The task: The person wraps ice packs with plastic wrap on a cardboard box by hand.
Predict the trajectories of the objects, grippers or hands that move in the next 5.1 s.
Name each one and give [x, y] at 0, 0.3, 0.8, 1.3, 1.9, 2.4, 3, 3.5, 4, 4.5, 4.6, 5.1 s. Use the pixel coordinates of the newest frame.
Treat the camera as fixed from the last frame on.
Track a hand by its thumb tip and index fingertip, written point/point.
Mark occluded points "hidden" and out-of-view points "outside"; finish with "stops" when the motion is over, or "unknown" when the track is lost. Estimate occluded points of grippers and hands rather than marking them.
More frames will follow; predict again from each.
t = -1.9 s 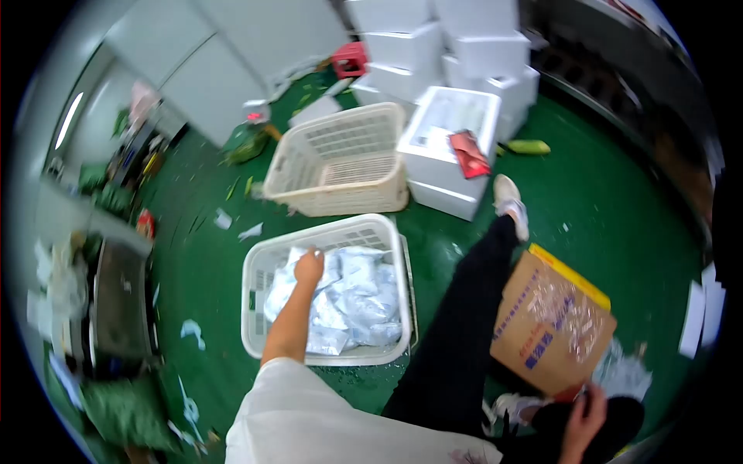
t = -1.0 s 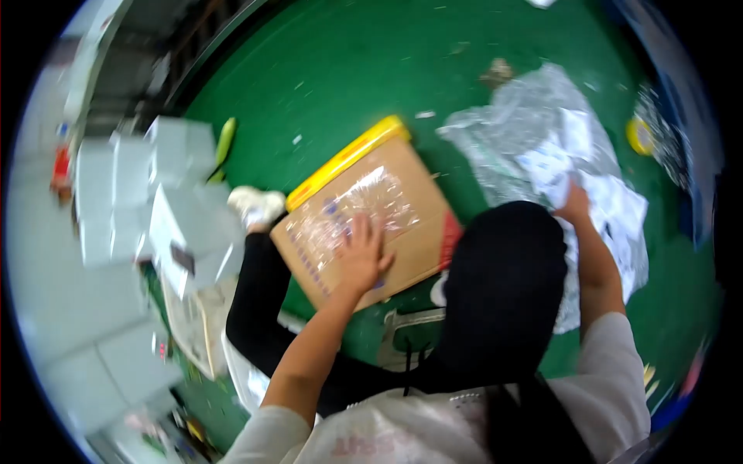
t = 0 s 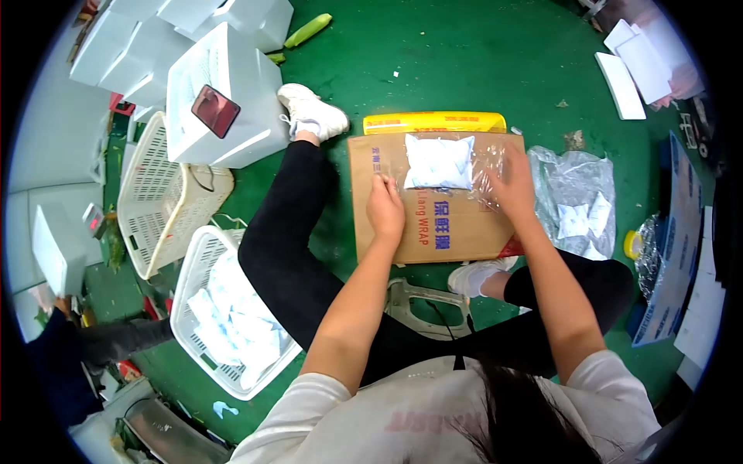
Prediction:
white ice pack: [439, 162] [439, 162] [443, 222] [436, 196] [435, 202] [456, 206] [478, 294] [415, 332] [231, 349] hidden hidden hidden
white ice pack: [572, 220] [572, 220] [572, 220] [572, 220] [572, 220] [572, 220] [572, 220] [572, 220] [572, 220] [572, 220] [571, 222] [599, 179]
clear plastic wrap from a yellow roll: [488, 172] [486, 168] [420, 179] [428, 156] [436, 164] [434, 156] [435, 167] [430, 165] [430, 165] [430, 165] [430, 165] [435, 170]
left hand: [391, 179]/[388, 185] [402, 185]/[394, 191] [399, 227]/[398, 223] [431, 207]/[438, 186] [430, 168]/[424, 171] [458, 174]/[468, 156] [455, 175]/[449, 145] [380, 287]/[414, 278] [246, 353]/[230, 341] [242, 222]/[212, 200] [347, 217]/[345, 181] [396, 186]/[376, 181]
right hand: [483, 175]/[506, 143] [485, 201]/[495, 192] [510, 216]/[517, 214] [450, 209]/[442, 177] [450, 226]/[446, 184] [448, 215]/[442, 206] [476, 296]/[466, 287] [460, 328]/[446, 274] [633, 322]/[647, 301] [579, 232]/[585, 246] [578, 209]/[590, 234] [598, 189]/[597, 173]

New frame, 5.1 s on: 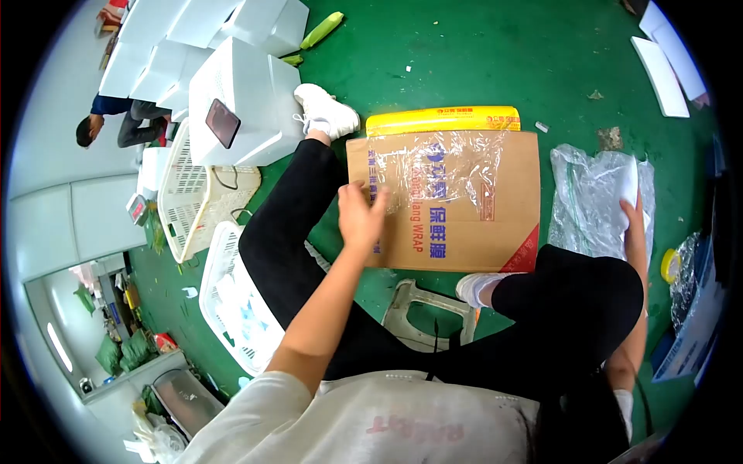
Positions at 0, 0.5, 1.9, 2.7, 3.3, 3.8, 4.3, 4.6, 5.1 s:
white ice pack: [628, 188] [420, 169] [429, 192] [426, 195] [439, 230] [422, 326] [445, 356] [378, 378] [311, 389]
clear plastic wrap from a yellow roll: [441, 172] [441, 157] [438, 157] [450, 161] [428, 158] [466, 171] [450, 167] stops
left hand: [381, 192]/[363, 186] [378, 202]/[375, 206] [416, 221]/[428, 197] [435, 172]/[435, 169] [455, 188]/[468, 163] [451, 196]/[465, 172] [356, 234]/[359, 207] [383, 374]/[400, 351] [298, 362]/[342, 336]
right hand: [625, 201]/[629, 180] [442, 197]/[410, 168] [449, 214]/[434, 190] [444, 213]/[431, 181] [433, 241]/[430, 216] [421, 346]/[416, 331] [448, 370]/[446, 329] [372, 399]/[377, 368] [304, 413]/[291, 354]

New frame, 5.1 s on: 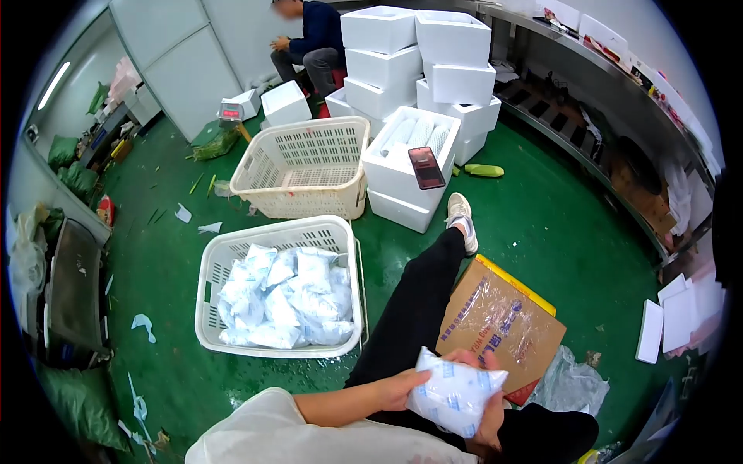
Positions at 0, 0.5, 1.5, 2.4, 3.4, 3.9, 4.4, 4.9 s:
white ice pack: [455, 392] [279, 318] stops
white ice pack: hidden hidden hidden hidden hidden hidden [577, 453] [524, 457]
clear plastic wrap from a yellow roll: [505, 319] [505, 319] [505, 319] [505, 319] [505, 319] [505, 319] [512, 321] [538, 331]
left hand: [426, 373]/[454, 371] [268, 327]/[279, 323] [448, 203]/[419, 194] [453, 202]/[424, 185] [454, 204]/[429, 182] [454, 205]/[437, 182] [521, 361]/[539, 339] [497, 395]/[514, 387]
right hand: [502, 391]/[483, 355] [462, 381]/[468, 365] [465, 383]/[470, 370] [464, 381]/[468, 369] [465, 381]/[470, 368] [461, 389]/[470, 370] [584, 459]/[595, 453] [531, 452]/outside

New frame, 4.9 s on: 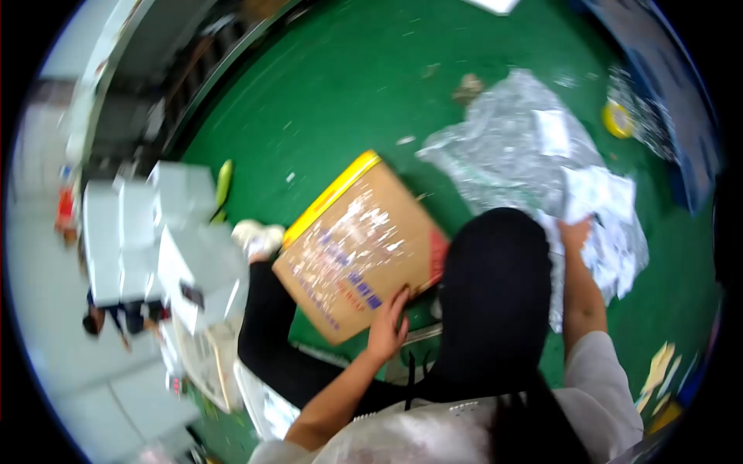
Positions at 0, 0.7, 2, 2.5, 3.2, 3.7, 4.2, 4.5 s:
white ice pack: [563, 230] [312, 249] [331, 271] [325, 276] [333, 286] [339, 290] [403, 350] [416, 334]
clear plastic wrap from a yellow roll: [346, 238] [320, 262] [327, 241] [319, 240] [333, 245] [327, 237] [348, 241] [351, 241]
left hand: [407, 317]/[407, 294] [309, 289]/[308, 293] [341, 289]/[338, 274] [326, 290]/[313, 273] [311, 269]/[324, 273] [352, 249]/[344, 229] [346, 263]/[341, 238] [333, 255]/[317, 232]
right hand: [559, 220]/[592, 214] [342, 264]/[298, 246] [349, 292]/[346, 287] [343, 273]/[312, 261] [348, 301]/[310, 284] [323, 305]/[332, 288] [384, 370]/[400, 346] [400, 334]/[405, 317]

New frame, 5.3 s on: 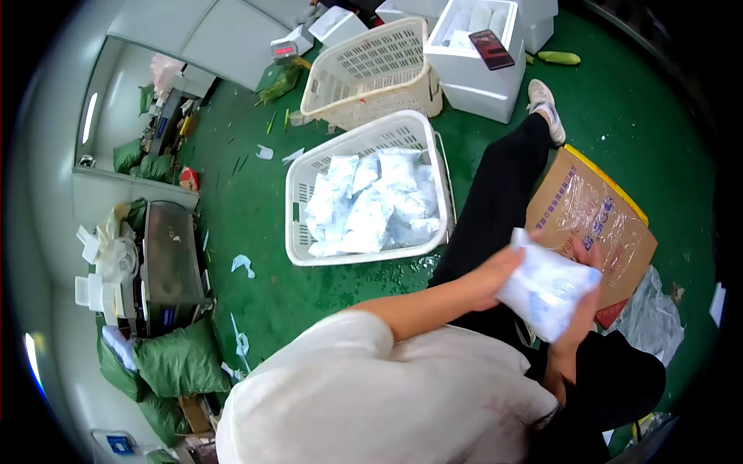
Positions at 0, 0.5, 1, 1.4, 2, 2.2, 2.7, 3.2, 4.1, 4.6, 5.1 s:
white ice pack: [650, 369] [650, 369] [644, 373] [664, 342] [599, 205] [601, 211] [595, 236] [596, 221] [591, 222] [604, 239] [587, 259]
clear plastic wrap from a yellow roll: [590, 218] [590, 218] [590, 218] [587, 223] [597, 217] [621, 245] [596, 220] [603, 207] [602, 216] [599, 201] [593, 203]
left hand: [523, 245]/[543, 238] [428, 162]/[445, 157] [567, 182]/[559, 168] [575, 217]/[570, 207] [564, 213]/[561, 215] [564, 208]/[562, 213] [536, 208]/[531, 212] [576, 243]/[588, 242] [594, 207]/[582, 206] [607, 232]/[622, 230] [604, 244]/[618, 243]
right hand: [593, 293]/[599, 248] [640, 400]/[643, 400] [639, 370]/[642, 387] [666, 343]/[658, 338] [601, 233]/[613, 198] [619, 263]/[619, 275] [615, 317]/[610, 328] [585, 255]/[604, 224] [589, 242]/[603, 211] [592, 232]/[583, 218] [588, 242]/[585, 239]

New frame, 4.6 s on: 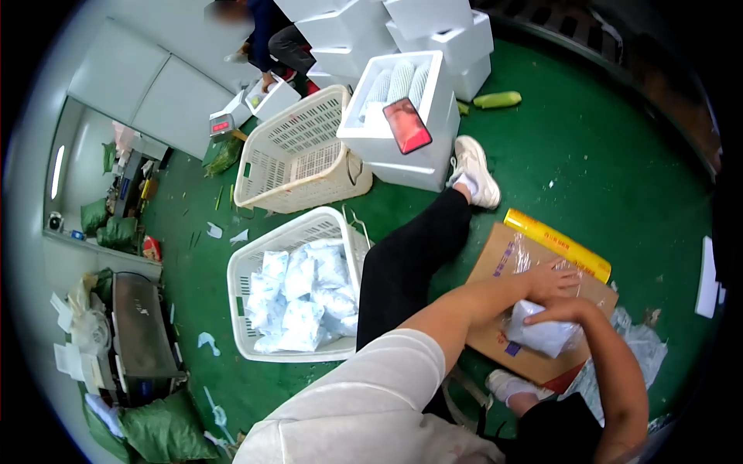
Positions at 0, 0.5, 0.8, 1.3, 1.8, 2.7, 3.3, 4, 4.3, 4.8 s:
white ice pack: [542, 328] [526, 344] [546, 349] [500, 415] [516, 438] [352, 333] hidden hidden hidden hidden
white ice pack: hidden hidden hidden hidden hidden hidden [571, 433] [630, 421] [583, 299] [556, 294]
clear plastic wrap from a yellow roll: [546, 264] [539, 266] [541, 267] [539, 282] [539, 283] [539, 283] [539, 283] [538, 291] [533, 274] [582, 312]
left hand: [553, 304]/[572, 298] [549, 319]/[567, 315] [550, 318]/[569, 308] [548, 320]/[570, 310] [525, 405]/[532, 386] [335, 332]/[348, 319] [508, 312]/[514, 299] [514, 297]/[510, 295] [508, 289]/[502, 283] [511, 288]/[505, 289]
right hand: [525, 327]/[520, 302] [525, 330]/[527, 317] [547, 333]/[538, 340] [494, 410]/[489, 407] [528, 420]/[513, 416] [403, 409]/[408, 388] [577, 440]/[586, 441] [621, 426]/[640, 404] [573, 333]/[600, 280] [578, 342]/[584, 348]

